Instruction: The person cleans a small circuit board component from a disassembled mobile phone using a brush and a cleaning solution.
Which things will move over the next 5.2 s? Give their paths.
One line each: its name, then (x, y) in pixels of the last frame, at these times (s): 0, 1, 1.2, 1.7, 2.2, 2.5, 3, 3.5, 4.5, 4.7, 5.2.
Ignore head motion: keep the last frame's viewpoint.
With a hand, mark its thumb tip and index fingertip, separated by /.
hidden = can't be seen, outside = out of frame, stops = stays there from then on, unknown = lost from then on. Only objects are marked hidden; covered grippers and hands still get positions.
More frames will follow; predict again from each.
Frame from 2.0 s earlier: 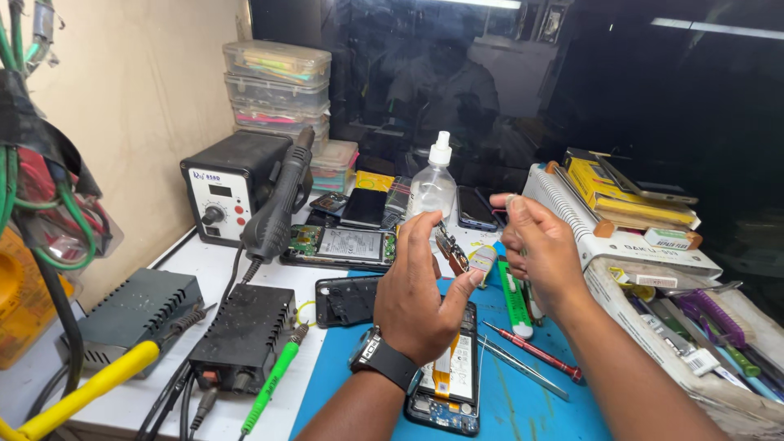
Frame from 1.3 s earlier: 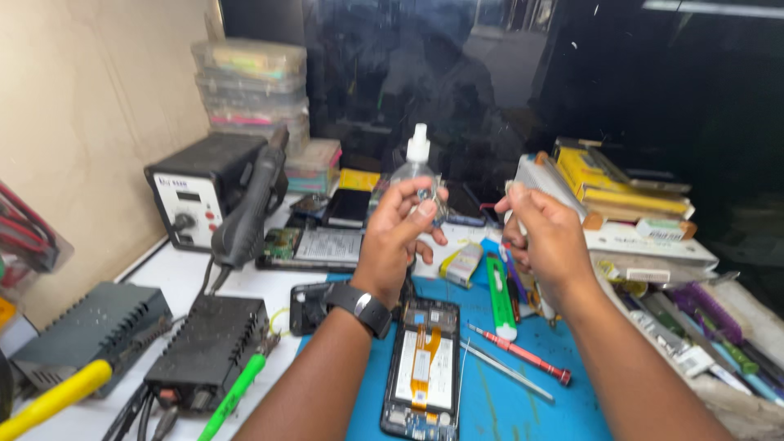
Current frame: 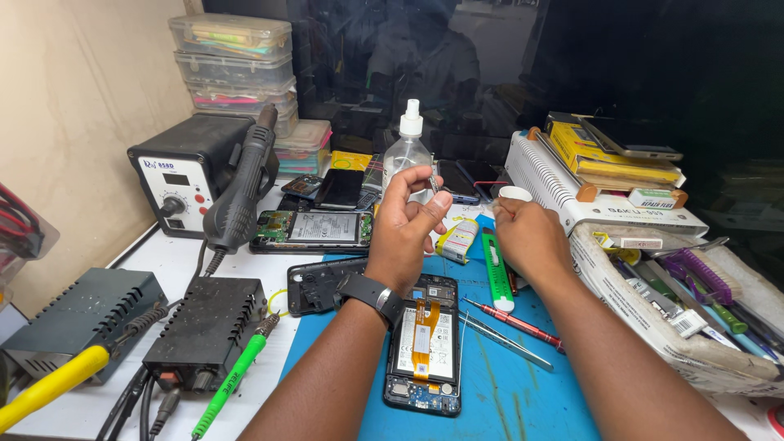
small blue circuit board: (434, 179) (438, 184) (438, 184) (438, 184) (438, 182) (438, 187) (442, 193) stops
right hand: (498, 209)/(500, 199) (516, 198)/(511, 188) (525, 210)/(510, 195) (508, 200)/(506, 197) (522, 213)/(506, 198) (504, 199)/(506, 197) (515, 204)/(506, 194) (498, 202)/(500, 198) (483, 205)/(485, 205) (486, 210)/(487, 209) (494, 217)/(489, 206)

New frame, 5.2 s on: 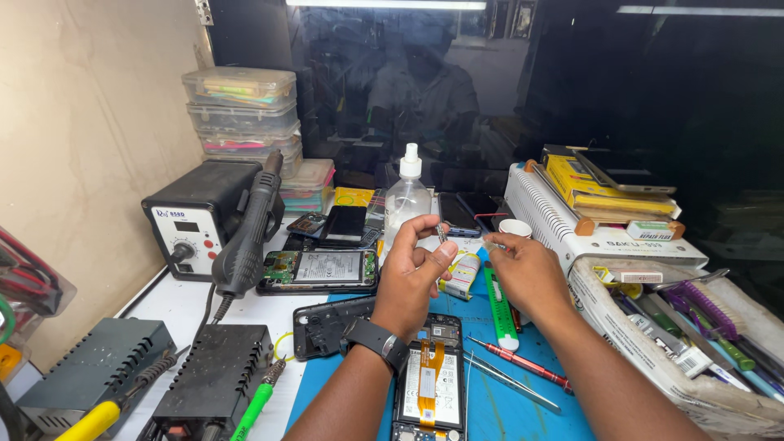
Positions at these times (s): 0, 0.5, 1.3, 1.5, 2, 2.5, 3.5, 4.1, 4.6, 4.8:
small blue circuit board: (441, 233) (440, 234) (425, 235) (430, 233) (436, 229) (436, 233) (437, 227) stops
pale green toothbrush: (494, 244) (484, 239) (459, 241) (461, 245) (434, 260) (470, 238) (434, 251) (436, 248) (471, 234) (437, 250)
left hand: (451, 245)/(439, 220) (444, 240)/(442, 219) (408, 231)/(427, 221) (412, 226)/(426, 218) stops
right hand: (494, 250)/(488, 239) (491, 242)/(480, 222) (458, 252)/(452, 233) (459, 252)/(456, 235) (446, 273)/(439, 257) (469, 243)/(467, 229) (444, 264)/(442, 253) (443, 262)/(443, 249) (473, 241)/(471, 226) (444, 260)/(444, 245)

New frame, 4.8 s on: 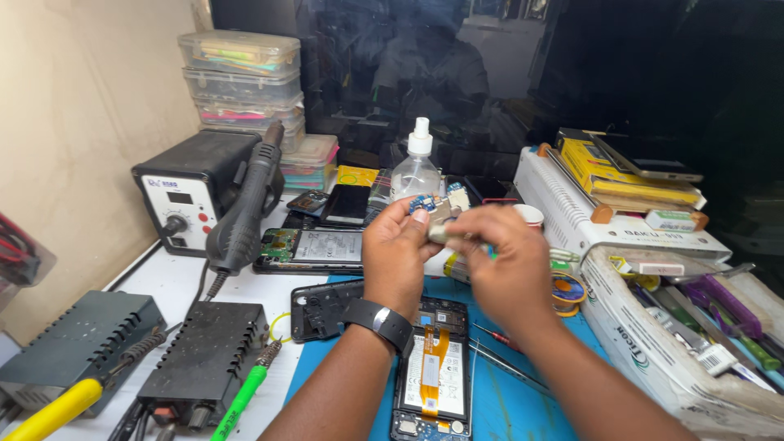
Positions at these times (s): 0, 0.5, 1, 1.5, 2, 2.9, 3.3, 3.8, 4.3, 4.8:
pale green toothbrush: (445, 234) (467, 220) (468, 220) (449, 237) (478, 214) (474, 215) (443, 234) (477, 216) (447, 225) (452, 225)
right hand: (452, 245)/(453, 229) (469, 232)/(471, 218) (472, 228)/(474, 215) (451, 248)/(451, 233) (481, 221)/(481, 210) (476, 224)/(477, 212) (450, 245)/(449, 231) (479, 223)/(481, 209) (455, 239)/(454, 223) (460, 239)/(459, 222)

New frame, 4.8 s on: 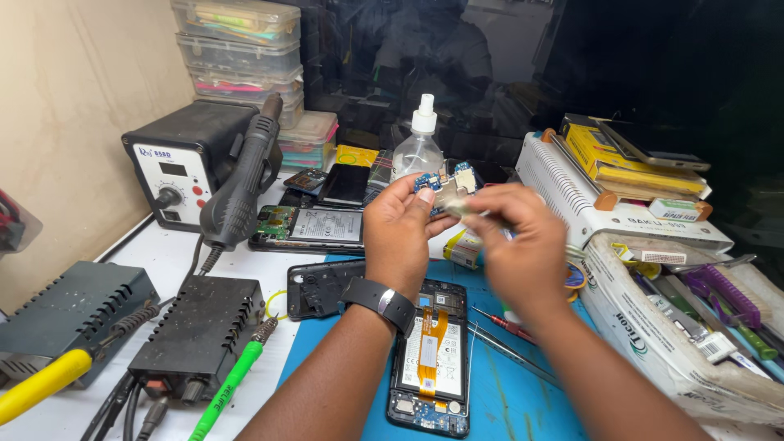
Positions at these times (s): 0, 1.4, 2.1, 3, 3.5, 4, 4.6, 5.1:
pale green toothbrush: (459, 207) (485, 190) (479, 197) (481, 198) (457, 200) (444, 217) (455, 209) (525, 175)
right hand: (467, 221)/(468, 203) (486, 197)/(488, 183) (479, 204)/(480, 191) (481, 202)/(484, 189) (467, 212)/(468, 199) (452, 228)/(453, 215) (462, 223)/(464, 211) (520, 178)/(527, 157)

